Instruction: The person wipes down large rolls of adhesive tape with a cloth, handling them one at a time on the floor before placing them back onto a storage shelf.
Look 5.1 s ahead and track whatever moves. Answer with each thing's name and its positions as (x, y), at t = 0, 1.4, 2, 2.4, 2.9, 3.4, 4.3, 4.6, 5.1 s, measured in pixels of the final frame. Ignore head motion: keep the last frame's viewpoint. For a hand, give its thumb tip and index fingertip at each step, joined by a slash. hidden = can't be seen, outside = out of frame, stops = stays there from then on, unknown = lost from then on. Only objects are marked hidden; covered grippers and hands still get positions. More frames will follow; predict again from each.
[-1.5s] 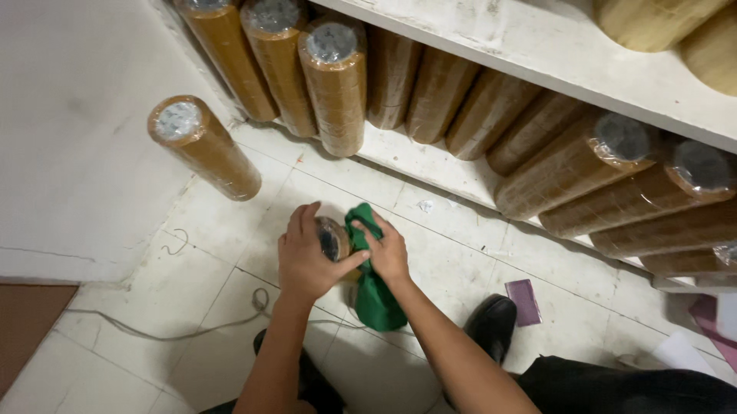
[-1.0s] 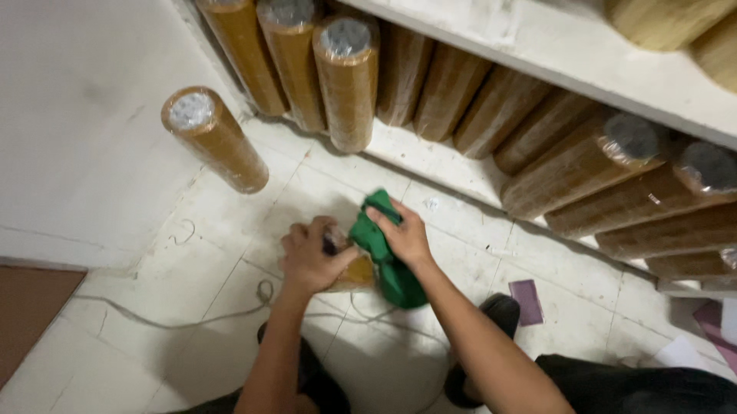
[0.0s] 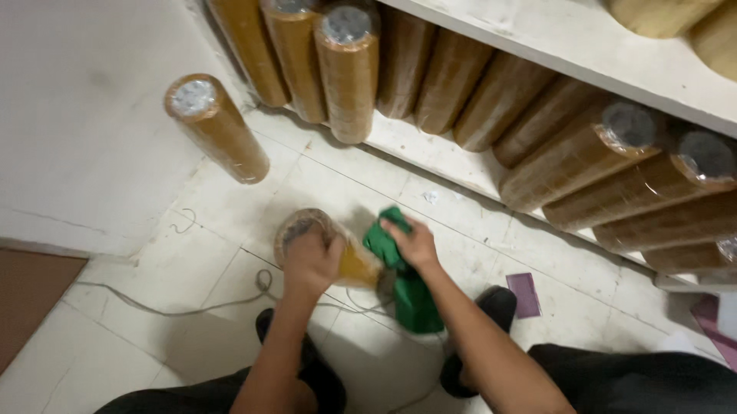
long brown tape roll: (334, 253) (339, 233) (328, 244) (325, 252) (336, 260) (333, 254) (334, 251) (341, 254) (335, 240)
green cloth: (407, 274) (348, 247) (392, 242) (376, 257) (411, 260) (398, 273) (382, 264) (411, 277) (387, 242)
left hand: (341, 245)/(330, 253) (335, 263)/(326, 281) (318, 240)/(313, 269) (333, 272)/(333, 272) (334, 249)/(328, 270) (347, 281)/(330, 291) (343, 280)/(334, 283) (351, 261)/(337, 289) (352, 251)/(341, 256)
right hand: (381, 226)/(390, 220) (320, 236)/(340, 216) (370, 210)/(376, 202) (345, 230)/(358, 212) (384, 224)/(393, 216) (371, 236)/(382, 228) (351, 229)/(361, 214) (385, 237)/(398, 229) (360, 214)/(369, 199)

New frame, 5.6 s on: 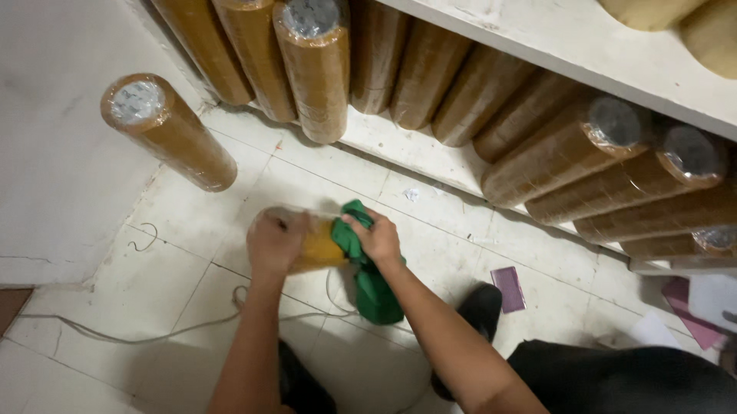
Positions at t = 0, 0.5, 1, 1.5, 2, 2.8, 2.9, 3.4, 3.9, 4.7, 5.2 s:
long brown tape roll: (307, 240) (322, 239) (315, 269) (317, 232) (311, 240) (308, 253) (308, 256) (323, 268) (316, 269) (310, 249) (304, 253)
green cloth: (368, 267) (376, 238) (393, 308) (376, 240) (371, 263) (358, 266) (370, 275) (390, 269) (374, 284) (358, 256) (378, 275)
left hand: (305, 214)/(298, 238) (336, 253)/(324, 246) (333, 246)/(300, 269) (339, 246)/(321, 254) (330, 267)/(304, 267) (303, 289)/(300, 270) (290, 294)/(287, 280) (325, 265)/(304, 276) (303, 295)/(292, 293) (339, 273)/(328, 279) (310, 284)/(290, 279)
right hand: (341, 222)/(353, 215) (359, 198)/(373, 185) (363, 260)/(372, 257) (356, 201)/(367, 191) (350, 226)/(364, 218) (326, 234)/(339, 219) (341, 234)/(353, 223) (366, 233)/(374, 229) (338, 247)/(345, 237) (327, 220)/(338, 204) (356, 231)/(366, 227)

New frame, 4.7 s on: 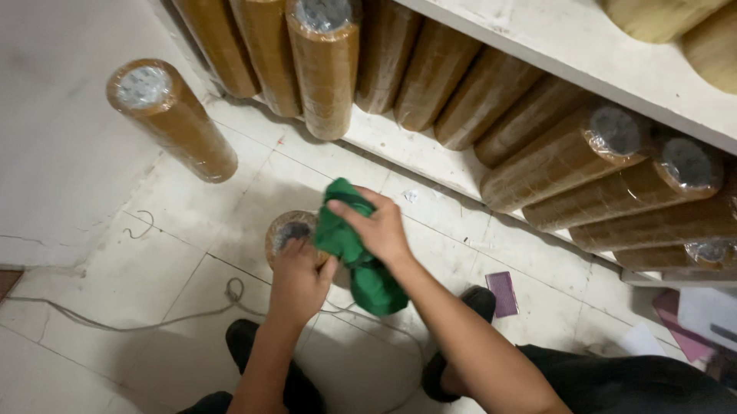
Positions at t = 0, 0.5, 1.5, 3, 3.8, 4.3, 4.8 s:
long brown tape roll: (311, 241) (304, 246) (316, 252) (309, 261) (307, 253) (295, 262) (323, 270)
green cloth: (358, 250) (376, 272) (383, 289) (344, 277) (364, 255) (334, 283) (413, 301)
left hand: (338, 266)/(327, 272) (308, 277)/(289, 271) (323, 275)/(309, 270) (319, 296)/(299, 288) (335, 265)/(327, 270) (315, 295)/(305, 285) (336, 256)/(321, 287)
right hand: (329, 213)/(340, 198) (356, 228)/(366, 225) (364, 242)/(374, 241) (313, 244)/(326, 227) (337, 225)/(346, 211) (302, 246)/(311, 232) (388, 251)/(399, 251)

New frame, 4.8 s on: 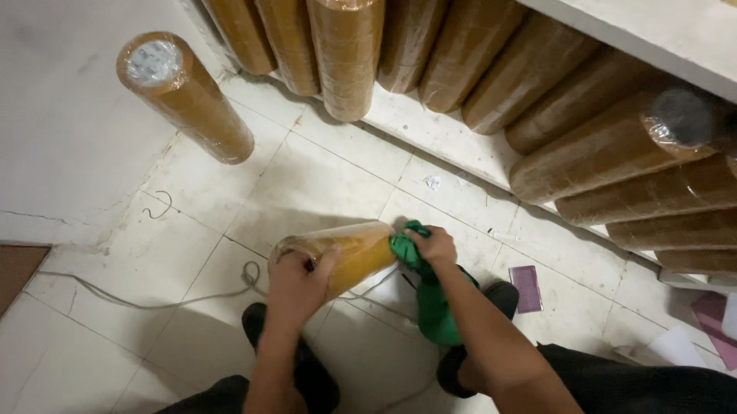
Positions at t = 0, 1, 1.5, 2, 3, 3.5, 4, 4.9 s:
long brown tape roll: (335, 258) (342, 252) (331, 252) (347, 267) (320, 245) (331, 252) (325, 260) (319, 256)
green cloth: (430, 287) (415, 280) (368, 266) (419, 290) (385, 250) (407, 254) (405, 258) (368, 249)
left hand: (350, 243)/(333, 275) (339, 290)/(323, 271) (334, 284)/(321, 285) (346, 278)/(320, 301) (329, 279)/(311, 276) (334, 277)/(315, 272) (324, 297)/(313, 304) (342, 283)/(335, 295)
right hand: (404, 235)/(416, 235) (408, 223)/(417, 230) (326, 226)/(343, 210) (402, 235)/(413, 234) (357, 223)/(371, 208) (386, 209)/(396, 204) (377, 234)/(391, 223) (328, 240)/(349, 207)

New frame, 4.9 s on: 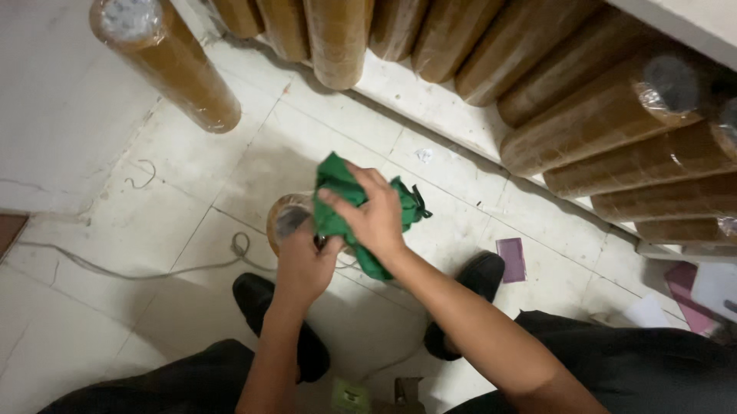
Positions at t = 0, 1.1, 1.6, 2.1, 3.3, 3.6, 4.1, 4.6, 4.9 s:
long brown tape roll: (313, 223) (328, 235) (341, 250) (328, 225) (333, 252) (331, 243) (323, 226) (325, 221) (311, 226)
green cloth: (363, 215) (385, 227) (424, 257) (380, 236) (411, 257) (413, 259) (375, 226) (404, 226) (359, 209)
left hand: (336, 250)/(330, 262) (336, 258)/(331, 261) (340, 245)/(328, 262) (343, 255)/(333, 257) (339, 242)/(317, 261) (348, 240)/(333, 259) (348, 254)/(338, 248) (331, 247)/(314, 234) (339, 251)/(333, 238)
right hand: (323, 205)/(344, 173) (343, 209)/(358, 187) (395, 206)/(403, 202) (341, 196)/(354, 178) (373, 223)/(385, 211) (389, 212)/(399, 205) (333, 194)/(347, 173) (374, 183)/(387, 177) (312, 206)/(335, 175)

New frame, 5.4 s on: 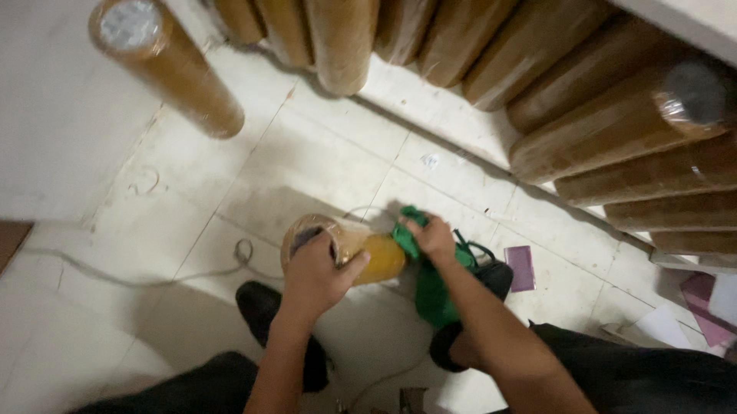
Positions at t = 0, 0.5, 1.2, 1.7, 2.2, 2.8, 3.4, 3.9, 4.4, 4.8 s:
long brown tape roll: (344, 252) (326, 253) (355, 259) (347, 261) (337, 211) (351, 224) (336, 240) (338, 239) (343, 223) (343, 224)
green cloth: (431, 268) (384, 243) (430, 277) (424, 250) (441, 235) (407, 249) (399, 249) (393, 251) (439, 269) (406, 273)
left hand: (372, 266)/(344, 270) (349, 264)/(332, 272) (396, 270)/(363, 272) (385, 282)/(349, 270) (367, 254)/(329, 208) (371, 272)/(331, 190) (377, 275)/(347, 208) (370, 268)/(339, 200) (363, 278)/(317, 201) (360, 273)/(315, 201)
right hand: (403, 224)/(411, 217) (335, 223)/(351, 199) (418, 220)/(428, 222) (397, 201)/(404, 187) (430, 182)/(444, 162) (381, 199)/(401, 187) (335, 214)/(357, 194) (334, 232)/(351, 199) (390, 273)/(393, 244) (372, 271)/(377, 242)

